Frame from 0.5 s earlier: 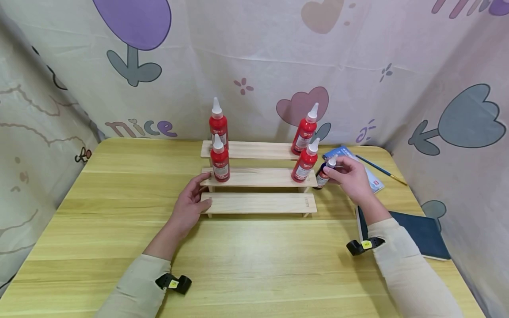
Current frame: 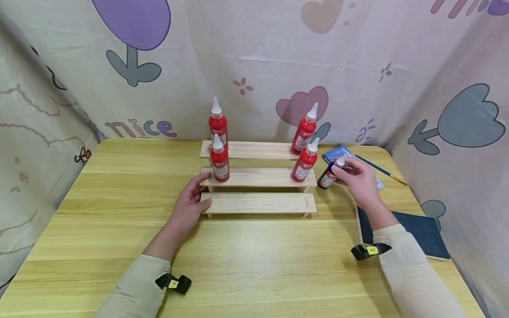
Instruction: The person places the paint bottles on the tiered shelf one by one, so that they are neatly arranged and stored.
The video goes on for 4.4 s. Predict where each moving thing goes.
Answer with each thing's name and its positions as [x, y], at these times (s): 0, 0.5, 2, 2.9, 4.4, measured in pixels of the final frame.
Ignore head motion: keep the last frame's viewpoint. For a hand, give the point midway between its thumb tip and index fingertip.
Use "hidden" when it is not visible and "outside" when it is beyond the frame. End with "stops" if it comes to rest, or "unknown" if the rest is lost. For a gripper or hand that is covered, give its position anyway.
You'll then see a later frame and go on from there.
dark blue paint bottle with white nozzle: [329, 175] [335, 182] [297, 193] [244, 187] [219, 190]
right hand: [331, 165] [338, 171] [299, 182] [238, 177] [207, 182]

